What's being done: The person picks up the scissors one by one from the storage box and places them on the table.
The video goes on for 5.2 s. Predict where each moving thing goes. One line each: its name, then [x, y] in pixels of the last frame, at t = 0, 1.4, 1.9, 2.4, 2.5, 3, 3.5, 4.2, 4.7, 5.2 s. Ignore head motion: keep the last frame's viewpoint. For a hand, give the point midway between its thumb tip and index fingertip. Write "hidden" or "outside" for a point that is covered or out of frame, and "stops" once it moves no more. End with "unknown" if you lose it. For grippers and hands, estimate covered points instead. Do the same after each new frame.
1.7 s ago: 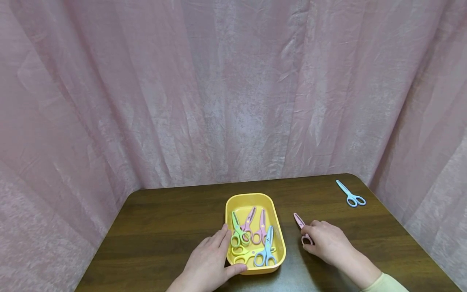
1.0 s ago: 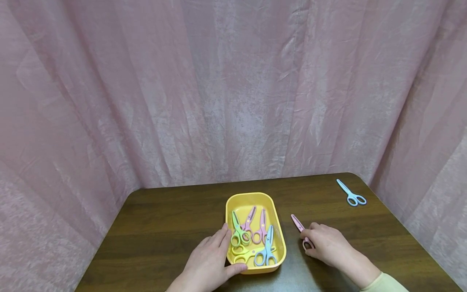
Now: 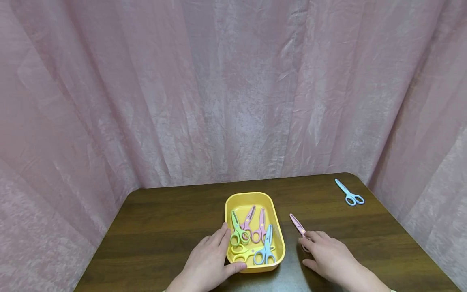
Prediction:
pink scissors: [302, 230] [302, 229] [302, 227] [305, 222] [306, 220] [310, 215] [317, 208] [323, 200] [328, 196] [331, 193]
right hand: [298, 252] [298, 253] [299, 250] [301, 243] [301, 242] [305, 235] [310, 226] [315, 218] [319, 212] [322, 208]

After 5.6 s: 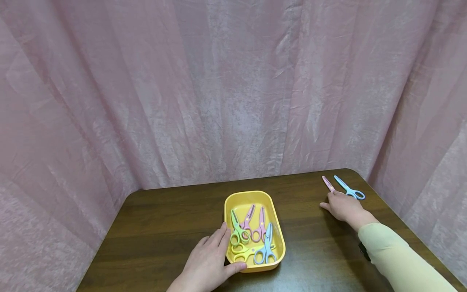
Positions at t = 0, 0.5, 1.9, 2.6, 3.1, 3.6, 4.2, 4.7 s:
right hand: [323, 202] [322, 203] [314, 200] [295, 206] [282, 215] [271, 224] [263, 236] [260, 246]

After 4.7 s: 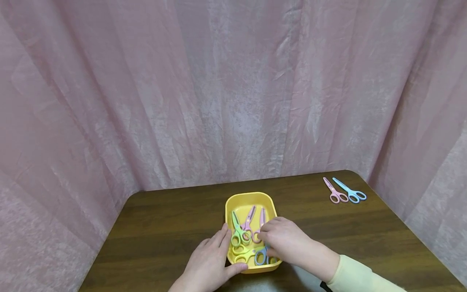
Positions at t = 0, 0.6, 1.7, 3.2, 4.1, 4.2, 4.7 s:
light blue scissors: [264, 251] [264, 252] [256, 238] [252, 235] [253, 233] stops

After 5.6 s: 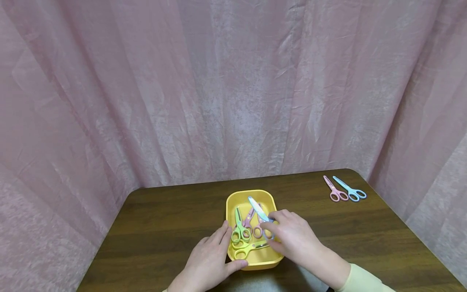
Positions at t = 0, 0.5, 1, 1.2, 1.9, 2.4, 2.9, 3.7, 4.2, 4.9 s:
light blue scissors: [263, 217] [277, 212] [286, 206] [290, 206] [298, 209] [300, 215] [301, 216] stops
right hand: [262, 232] [274, 228] [283, 222] [286, 221] [295, 223] [297, 229] [297, 231] [298, 238] stops

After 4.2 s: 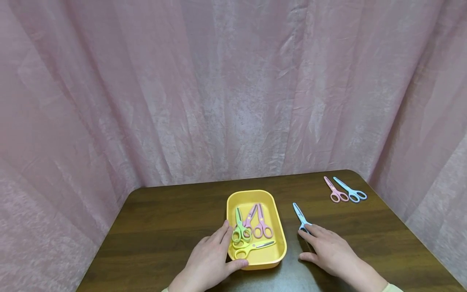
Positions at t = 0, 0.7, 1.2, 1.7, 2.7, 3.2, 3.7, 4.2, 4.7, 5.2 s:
light blue scissors: [303, 220] [304, 218] [306, 212] [307, 207] [314, 195] [317, 190] stops
right hand: [295, 243] [295, 240] [296, 232] [297, 224] [303, 211] [306, 206] [309, 204] [309, 203] [302, 207] [294, 212]

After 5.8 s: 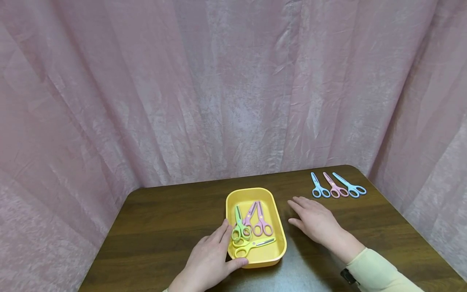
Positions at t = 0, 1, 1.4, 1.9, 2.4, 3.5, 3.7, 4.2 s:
right hand: [287, 211] [270, 218] [261, 228] [260, 238] [261, 239] [267, 240] [266, 240] [256, 233]

